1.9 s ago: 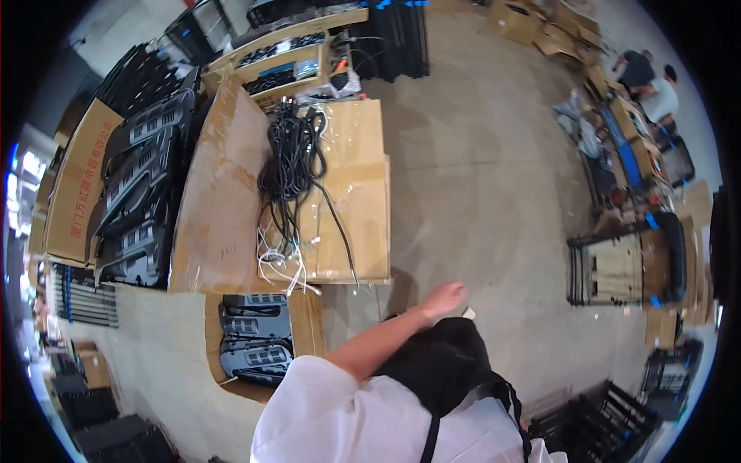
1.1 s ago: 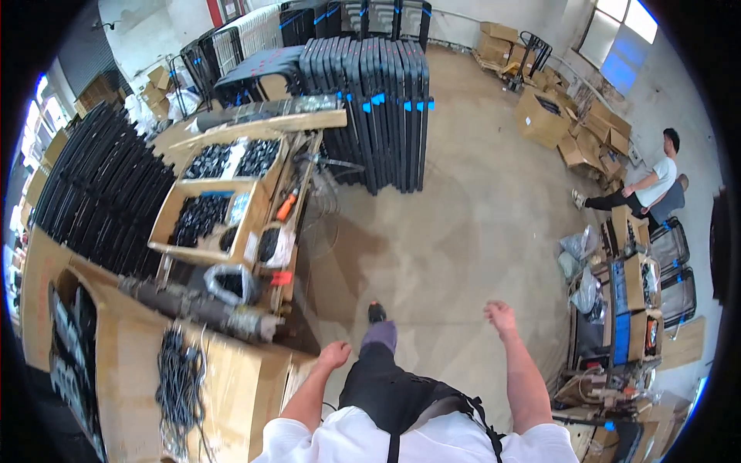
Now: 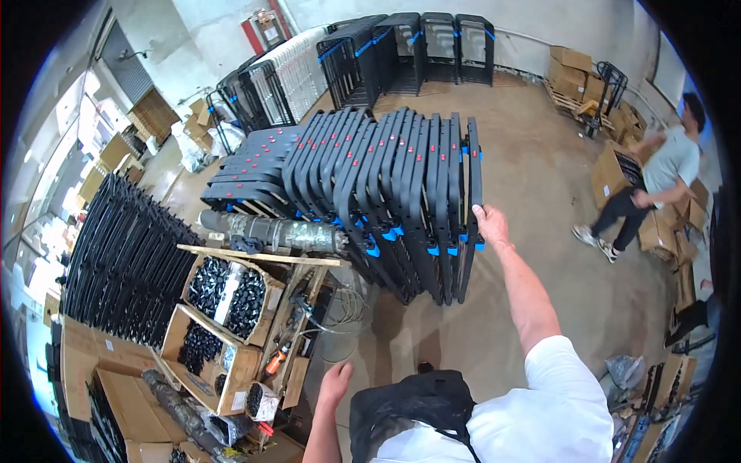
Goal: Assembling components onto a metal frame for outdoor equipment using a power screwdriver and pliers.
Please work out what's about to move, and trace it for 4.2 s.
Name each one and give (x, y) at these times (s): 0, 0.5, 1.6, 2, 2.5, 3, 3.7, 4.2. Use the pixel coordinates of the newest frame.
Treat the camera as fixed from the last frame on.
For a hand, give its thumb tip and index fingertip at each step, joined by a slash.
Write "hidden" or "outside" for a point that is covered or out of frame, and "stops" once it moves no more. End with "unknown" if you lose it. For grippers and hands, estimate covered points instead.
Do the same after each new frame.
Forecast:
black metal U-shaped frame with blue tape: (472, 214) (525, 271) (245, 341) (258, 337) (275, 346) (259, 334) stops
pneumatic drill with air hose: (306, 308) (306, 308) (306, 308) (306, 308) (301, 307) (307, 298) (293, 220) (294, 222)
left hand: (349, 367)/(351, 367) (525, 311)/(516, 327) (221, 454)/(231, 458) outside outside (224, 361)/(227, 359) (295, 206)/(305, 209) (297, 210)/(305, 211)
right hand: (474, 207)/(482, 217) (506, 327)/(490, 322) (292, 252)/(294, 254) (286, 274)/(287, 277) (314, 312)/(317, 304) (322, 308)/(320, 298) (306, 233)/(318, 231) (308, 236)/(320, 231)

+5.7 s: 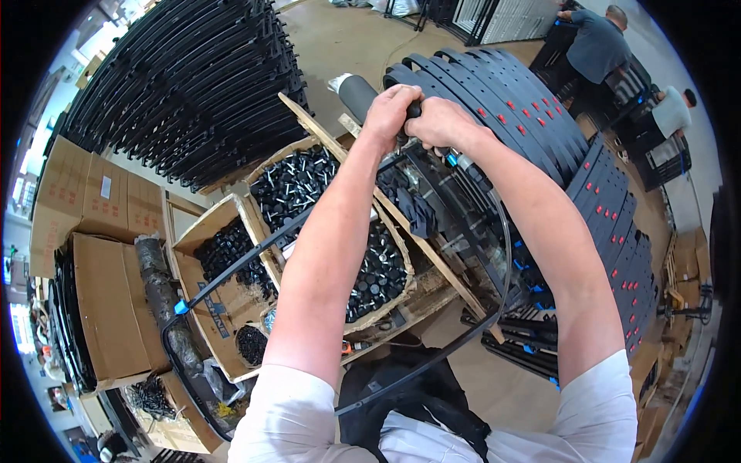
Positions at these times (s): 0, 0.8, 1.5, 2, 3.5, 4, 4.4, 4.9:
pneumatic drill with air hose: (413, 111) (412, 119) (413, 112) (245, 211) (244, 216) (244, 218) (241, 218) (302, 348)
left hand: (419, 90)/(424, 97) (414, 98)/(420, 104) (407, 91)/(411, 99) (229, 193)/(241, 197) (225, 202)/(240, 200) (229, 202)/(240, 200) (222, 200)/(235, 201) (302, 323)/(317, 309)
right hand: (414, 131)/(425, 133) (413, 141)/(425, 149) (409, 137)/(418, 137) (244, 232)/(265, 233) (248, 237)/(269, 235) (253, 240)/(264, 238) (255, 238)/(262, 235) (321, 352)/(350, 346)

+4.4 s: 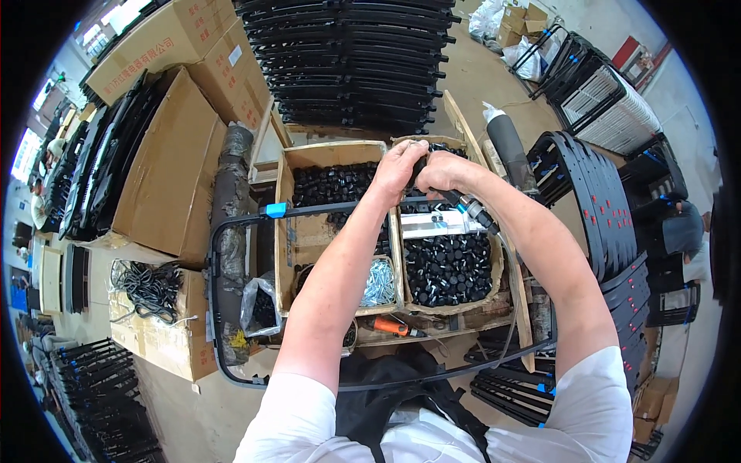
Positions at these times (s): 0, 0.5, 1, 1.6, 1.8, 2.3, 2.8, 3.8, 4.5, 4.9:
pneumatic drill with air hose: (420, 167) (475, 292) (450, 399) (448, 396) (446, 393) (449, 394) (418, 371) (290, 275) stops
left hand: (423, 141)/(429, 150) (489, 273)/(489, 270) (460, 391)/(465, 388) (453, 389)/(457, 385) (451, 388)/(455, 383) (459, 385)/(462, 381) (411, 350)/(406, 342) (284, 252)/(285, 262) stops
right hand: (427, 190)/(428, 191) (472, 308)/(488, 313) (446, 412)/(460, 414) (442, 411)/(456, 396) (439, 410)/(451, 394) (444, 411)/(453, 399) (411, 390)/(420, 354) (299, 290)/(297, 260) (297, 290)/(298, 264) (301, 289)/(297, 253)

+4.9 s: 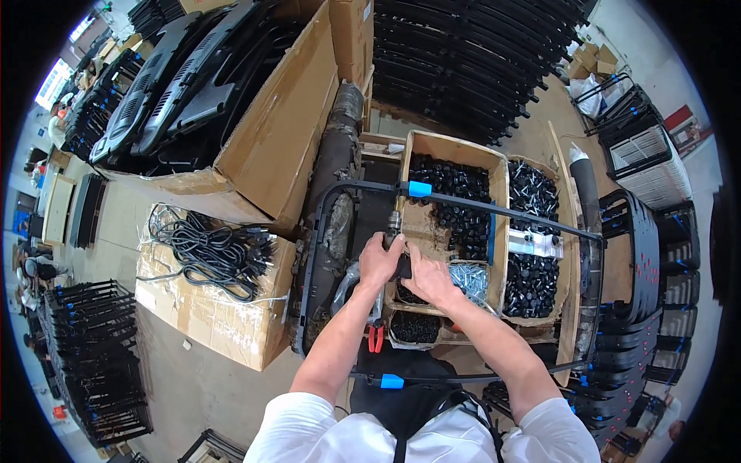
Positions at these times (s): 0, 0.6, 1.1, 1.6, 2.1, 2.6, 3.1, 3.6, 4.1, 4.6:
pneumatic drill with air hose: (401, 262) (399, 250) (397, 253) (403, 264) (412, 255) (412, 252) (412, 248) (412, 249) (414, 280) (385, 414)
left hand: (402, 236)/(388, 243) (406, 231)/(380, 231) (406, 237)/(379, 236) (409, 248)/(387, 247) (420, 243)/(397, 245) (419, 238)/(396, 238) (421, 234)/(398, 234) (422, 239)/(398, 237) (423, 272)/(399, 272) (387, 410)/(380, 407)
right hand: (406, 280)/(413, 243) (406, 274)/(408, 244) (404, 278)/(406, 253) (410, 290)/(415, 264) (418, 282)/(427, 259) (417, 279)/(428, 243) (418, 276)/(423, 252) (418, 279)/(424, 258) (421, 316)/(427, 290) (397, 437)/(396, 416)

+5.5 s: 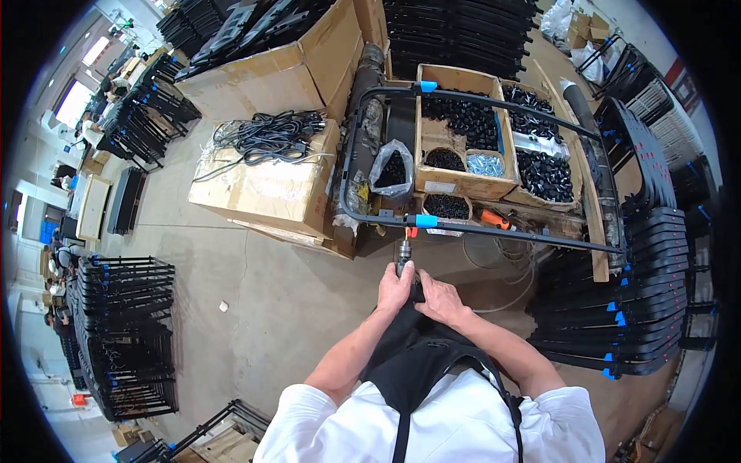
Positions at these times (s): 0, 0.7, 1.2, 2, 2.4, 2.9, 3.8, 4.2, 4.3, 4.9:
pneumatic drill with air hose: (409, 274) (408, 271) (407, 276) (419, 282) (421, 278) (422, 273) (422, 280) (538, 270) (553, 256) (578, 222)
left hand: (410, 263)/(402, 272) (410, 259)/(402, 268) (407, 265)/(402, 274) (421, 268)/(415, 278) (422, 264)/(416, 272) (424, 258)/(416, 266) (416, 278)/(414, 286) (516, 231)/(514, 230) (535, 209)/(532, 210) (552, 167)/(549, 173)
right hand: (417, 307)/(423, 273) (415, 301)/(415, 278) (413, 306)/(415, 285) (428, 310)/(434, 280) (429, 306)/(438, 273) (430, 303)/(436, 268) (431, 317)/(428, 296) (522, 295)/(534, 278) (540, 279)/(551, 264) (565, 265)/(565, 273)

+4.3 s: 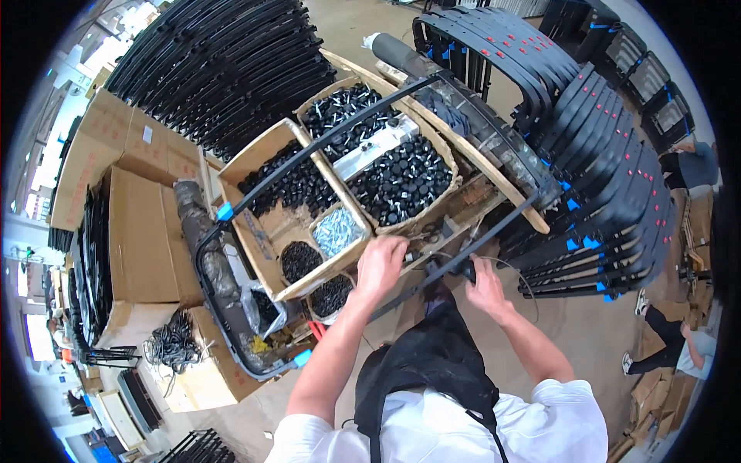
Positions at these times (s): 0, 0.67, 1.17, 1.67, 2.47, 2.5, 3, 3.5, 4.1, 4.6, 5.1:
pneumatic drill with air hose: (463, 265) (470, 202) stops
black threaded knob: hidden (404, 169) (421, 77) (427, 77) stops
black threaded knob: hidden hidden (426, 201) (486, 186) (549, 200) stops
left hand: (405, 247)/(406, 245) (403, 162)/(407, 168) (427, 71)/(422, 74) (430, 73)/(429, 69) (427, 73)/(432, 68) (426, 74)/(432, 69) (430, 74)/(433, 69) stops
right hand: (470, 284)/(473, 258) (481, 270)/(489, 272) (431, 205)/(432, 206) (487, 193)/(485, 185) (555, 211)/(555, 196) (554, 211)/(552, 196) (542, 199)/(547, 191) (542, 208)/(553, 199) (540, 198)/(550, 193) (547, 208)/(555, 201) (545, 207)/(552, 200)

